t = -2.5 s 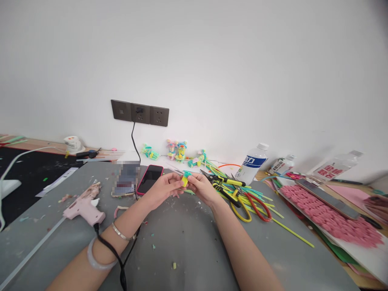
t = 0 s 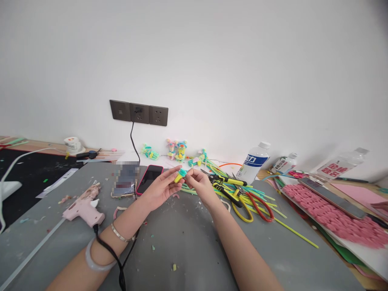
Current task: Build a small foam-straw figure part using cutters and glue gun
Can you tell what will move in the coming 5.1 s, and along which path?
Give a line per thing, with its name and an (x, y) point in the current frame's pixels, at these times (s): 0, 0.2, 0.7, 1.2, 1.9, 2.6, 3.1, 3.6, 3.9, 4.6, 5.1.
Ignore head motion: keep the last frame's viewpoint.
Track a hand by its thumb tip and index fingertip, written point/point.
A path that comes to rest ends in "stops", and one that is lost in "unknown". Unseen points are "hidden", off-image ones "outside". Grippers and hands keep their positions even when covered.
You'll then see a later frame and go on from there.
left hand: (178, 174)/(181, 167) (180, 177)/(185, 167) (180, 174)/(182, 173) (177, 172)/(180, 173) (180, 176)/(184, 175) (180, 175)/(181, 175) (177, 174)/(176, 172) (179, 175)/(177, 176) (179, 175)/(180, 174) (181, 175)/(182, 178) (182, 181)/(178, 180)
right hand: (185, 174)/(188, 181) (183, 177)/(188, 182) (184, 177)/(188, 182) (183, 181)/(188, 184) (186, 179)/(191, 182) (182, 182)/(186, 185) (178, 178)/(180, 182) (179, 177)/(185, 180) (182, 176)/(181, 170) (187, 177)/(185, 171) (191, 177)/(184, 174)

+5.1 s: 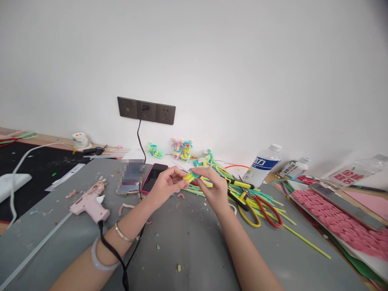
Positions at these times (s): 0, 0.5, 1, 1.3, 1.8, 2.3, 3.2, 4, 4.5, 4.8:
left hand: (189, 181)/(184, 179) (186, 177)/(184, 179) (187, 177)/(185, 174) (186, 176)/(185, 174) (186, 177)/(186, 174) (187, 178)/(187, 172) (188, 180)/(187, 174) (187, 176)/(187, 172) (188, 181)/(182, 177) (188, 180)/(185, 173)
right hand: (198, 177)/(191, 174) (196, 177)/(189, 173) (193, 176)/(187, 172) (191, 175)/(188, 170) (190, 176)/(189, 177) (193, 175)/(190, 179) (194, 171)/(194, 176) (193, 179)/(195, 186) (191, 176)/(191, 181) (188, 176)/(187, 181)

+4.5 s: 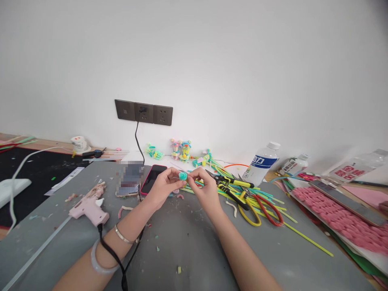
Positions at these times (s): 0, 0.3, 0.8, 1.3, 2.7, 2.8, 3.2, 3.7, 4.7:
pink hot glue gun: (90, 207) (90, 207) (90, 207) (90, 207) (90, 207) (90, 207) (90, 207) (90, 207) (160, 157)
left hand: (187, 182)/(181, 178) (187, 181)/(183, 173) (188, 181)/(185, 172) (188, 182)/(186, 174) (183, 179)/(181, 173) (183, 179)/(181, 175) (183, 180)/(180, 174) (181, 180)/(174, 173) (179, 177)/(170, 176)
right hand: (189, 177)/(189, 182) (186, 176)/(185, 181) (189, 175)/(189, 181) (186, 178)/(190, 184) (185, 179)/(188, 178) (184, 181)/(188, 181) (184, 182)/(186, 181) (121, 207)/(119, 197) (159, 163)/(147, 163)

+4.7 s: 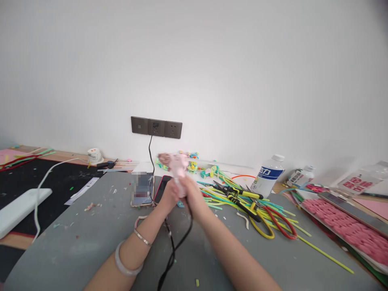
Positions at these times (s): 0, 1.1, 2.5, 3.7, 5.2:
pink hot glue gun: (177, 168) (226, 189) (227, 188) hidden (232, 188)
right hand: (178, 173)/(163, 173) (232, 192)/(217, 202) (233, 192)/(220, 203) unknown

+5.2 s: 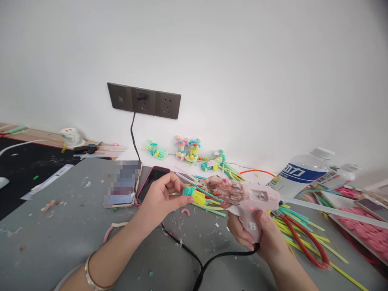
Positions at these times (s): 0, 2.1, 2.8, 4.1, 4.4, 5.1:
teal and yellow craft figure part: (194, 195) (190, 188) (196, 197) (190, 197) (192, 199) (197, 206)
pink hot glue gun: (249, 201) (242, 201) (256, 202) (240, 175) (66, 152) (45, 230)
left hand: (194, 196)/(176, 193) (188, 193)/(175, 190) (197, 202)/(186, 192) (192, 201)/(175, 195) unknown
right hand: (259, 211)/(227, 217) (251, 213)/(234, 219) (272, 214)/(232, 210) (253, 168)/(237, 186) (69, 172)/(72, 187) (49, 259)/(70, 217)

